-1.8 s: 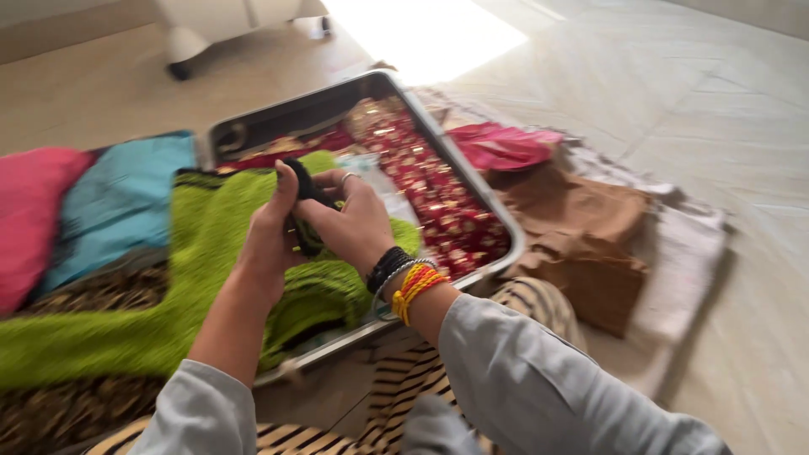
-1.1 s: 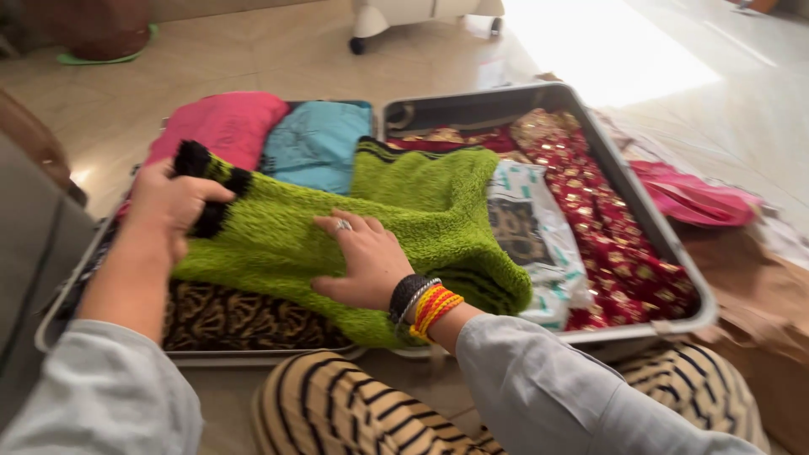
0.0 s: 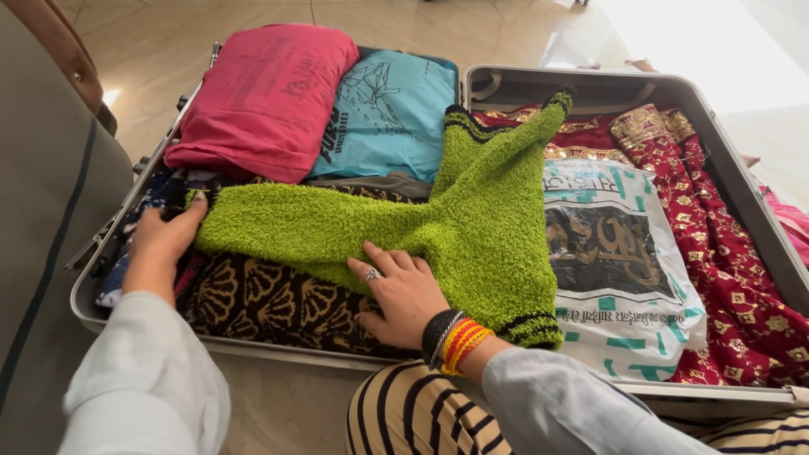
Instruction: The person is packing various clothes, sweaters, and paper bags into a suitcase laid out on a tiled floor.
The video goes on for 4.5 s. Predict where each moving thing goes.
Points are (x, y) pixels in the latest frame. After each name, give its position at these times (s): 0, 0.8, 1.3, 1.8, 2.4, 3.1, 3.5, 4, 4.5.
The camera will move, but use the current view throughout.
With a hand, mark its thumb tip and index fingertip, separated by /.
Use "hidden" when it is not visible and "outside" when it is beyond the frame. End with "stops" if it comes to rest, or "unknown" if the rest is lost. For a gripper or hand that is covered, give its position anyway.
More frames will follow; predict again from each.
green fuzzy sweater with black stripes: (461, 227) (456, 222) (446, 248) (446, 248) (469, 279) (467, 283) (472, 256) (449, 273) (457, 271)
left hand: (207, 202)/(164, 213) (197, 191)/(172, 235) (217, 212)/(176, 240) (416, 265)/(374, 299) (385, 305)/(359, 261) (502, 242)/(477, 195) (493, 191)/(450, 179) (438, 199)/(405, 176) (478, 181)/(444, 189)
right hand: (365, 318)/(353, 255) (417, 306)/(429, 224) (466, 347)/(492, 274) (480, 349)/(526, 296) (485, 410)/(477, 357) (526, 275)/(549, 244) (521, 234)/(539, 204) (492, 232)/(512, 196) (502, 209)/(523, 206)

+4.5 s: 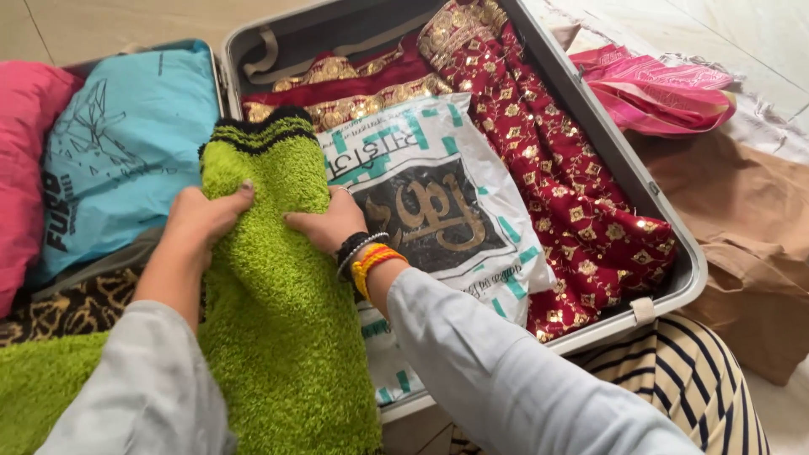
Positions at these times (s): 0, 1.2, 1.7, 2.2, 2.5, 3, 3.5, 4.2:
green fuzzy sweater with black stripes: (278, 303) (328, 239) (349, 259) (357, 266) (359, 256) (356, 264) (371, 263) (377, 267)
left hand: (254, 188)/(229, 209) (374, 398)/(343, 305) (396, 368)/(394, 294) (257, 349)/(205, 328) (193, 366)/(129, 384) (138, 419)/(151, 374) (59, 373)/outside (21, 411)/outside
right hand: (289, 214)/(328, 190) (358, 272)/(395, 248) (409, 255)/(450, 215) (352, 369)/(340, 307) (365, 387)/(337, 320) (386, 368)/(374, 361) (325, 424)/(291, 357) (341, 407)/(312, 358)

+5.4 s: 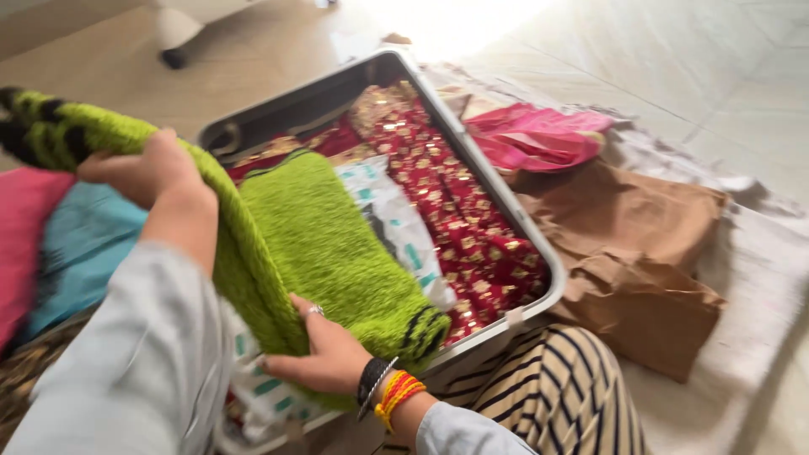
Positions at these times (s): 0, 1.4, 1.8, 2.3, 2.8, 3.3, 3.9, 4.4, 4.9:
green fuzzy sweater with black stripes: (316, 253) (321, 272) (318, 267) (344, 239) (356, 235) (335, 219) (403, 217) (388, 191) (408, 204)
left hand: (162, 141)/(100, 150) (324, 297)/(309, 322) (263, 234)/(231, 257) (292, 234)/(281, 238) (310, 215)/(301, 227) (284, 149)/(247, 156) (388, 147)/(358, 108) (399, 130)/(368, 106) (418, 171)/(388, 153)
right hand: (271, 372)/(296, 294) (384, 313)/(386, 267) (341, 268)/(383, 224) (300, 337)/(315, 248) (310, 283)/(334, 219) (331, 263)/(331, 219) (413, 219)/(442, 206) (411, 200)/(412, 169) (431, 225)/(424, 201)

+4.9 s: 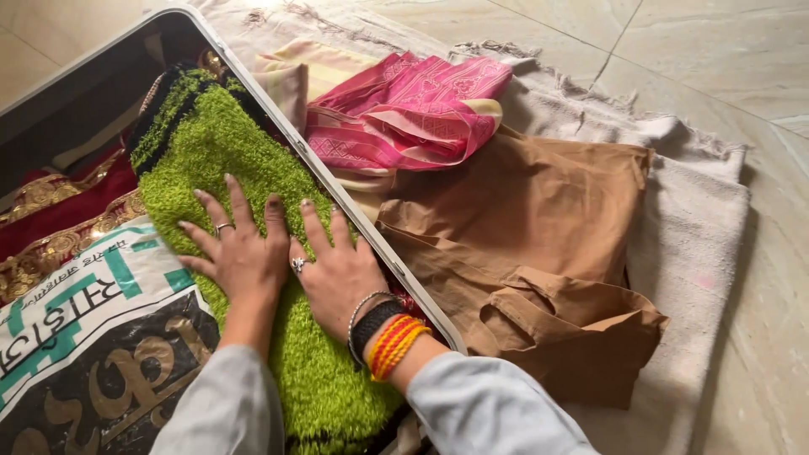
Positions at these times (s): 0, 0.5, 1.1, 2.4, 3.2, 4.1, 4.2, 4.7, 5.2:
green fuzzy sweater with black stripes: (272, 253) (269, 254) (257, 230) (281, 239) (259, 235) (295, 269) stops
brown carry bag: (531, 259) (531, 259) (531, 259) (531, 259) (531, 259) (531, 259) (531, 259) (529, 223) (532, 212)
left hand: (273, 201)/(225, 176) (298, 292)/(257, 246) (345, 356)/(306, 298) (235, 295)/(240, 284) (260, 264)/(199, 171) (406, 244)/(402, 209) (456, 255)/(454, 207) (506, 316)/(507, 228) (487, 300)/(506, 234)
right hand: (313, 277)/(296, 242) (302, 300)/(286, 237) (342, 364)/(313, 282) (318, 396)/(288, 324) (254, 279)/(249, 205) (407, 303)/(400, 244) (463, 301)/(459, 239) (522, 333)/(514, 280) (535, 316)/(527, 272)

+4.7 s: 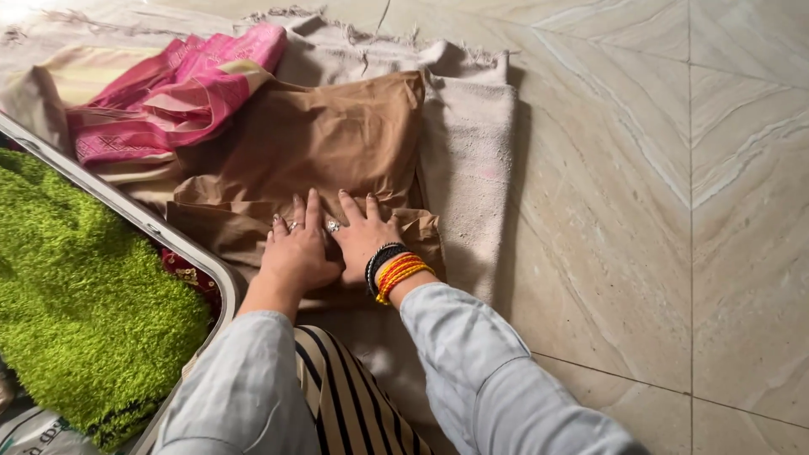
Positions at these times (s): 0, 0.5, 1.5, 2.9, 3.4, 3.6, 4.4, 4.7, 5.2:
brown carry bag: (322, 177) (318, 166) outside outside outside outside outside outside outside
left hand: (333, 269)/(311, 188) (311, 260)/(307, 194) outside outside outside outside outside outside outside
right hand: (349, 279)/(335, 234) (359, 260)/(339, 223) outside outside unknown

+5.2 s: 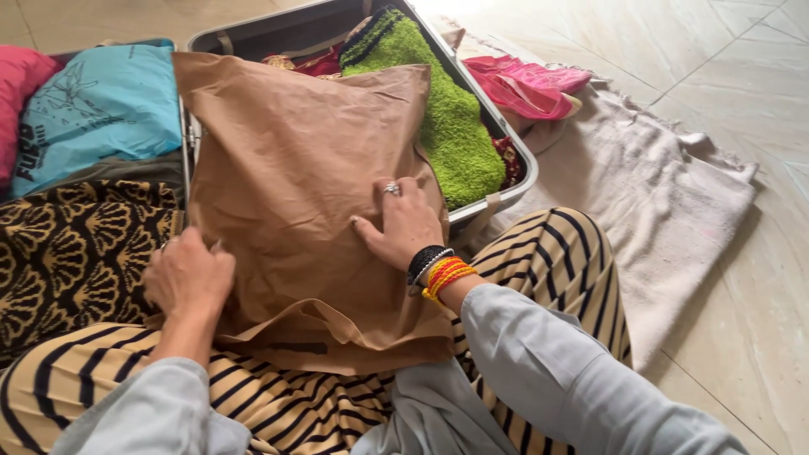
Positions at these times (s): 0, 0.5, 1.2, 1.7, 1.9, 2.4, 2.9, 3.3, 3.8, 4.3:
brown carry bag: (313, 209) (304, 209) (281, 211) (282, 205) (292, 203) (304, 231) (284, 214) (283, 196) (293, 206) (297, 220)
left hand: (218, 247)/(200, 244) (190, 252)/(163, 235) (164, 259)/(151, 251) (220, 219)/(187, 186) (249, 214)/(229, 186) (296, 240)/(287, 196) (337, 264)/(334, 185) (313, 218)/(326, 169) (235, 222)/(167, 224) (212, 229)/(202, 233)
right hand: (357, 221)/(379, 188) (344, 206)/(371, 162) (331, 205)/(368, 159) (339, 213)/(360, 169) (348, 222)/(354, 182) (341, 228)/(339, 192) (350, 237)/(349, 185) (345, 216)/(354, 165) (376, 195)/(418, 182) (406, 169)/(410, 172)

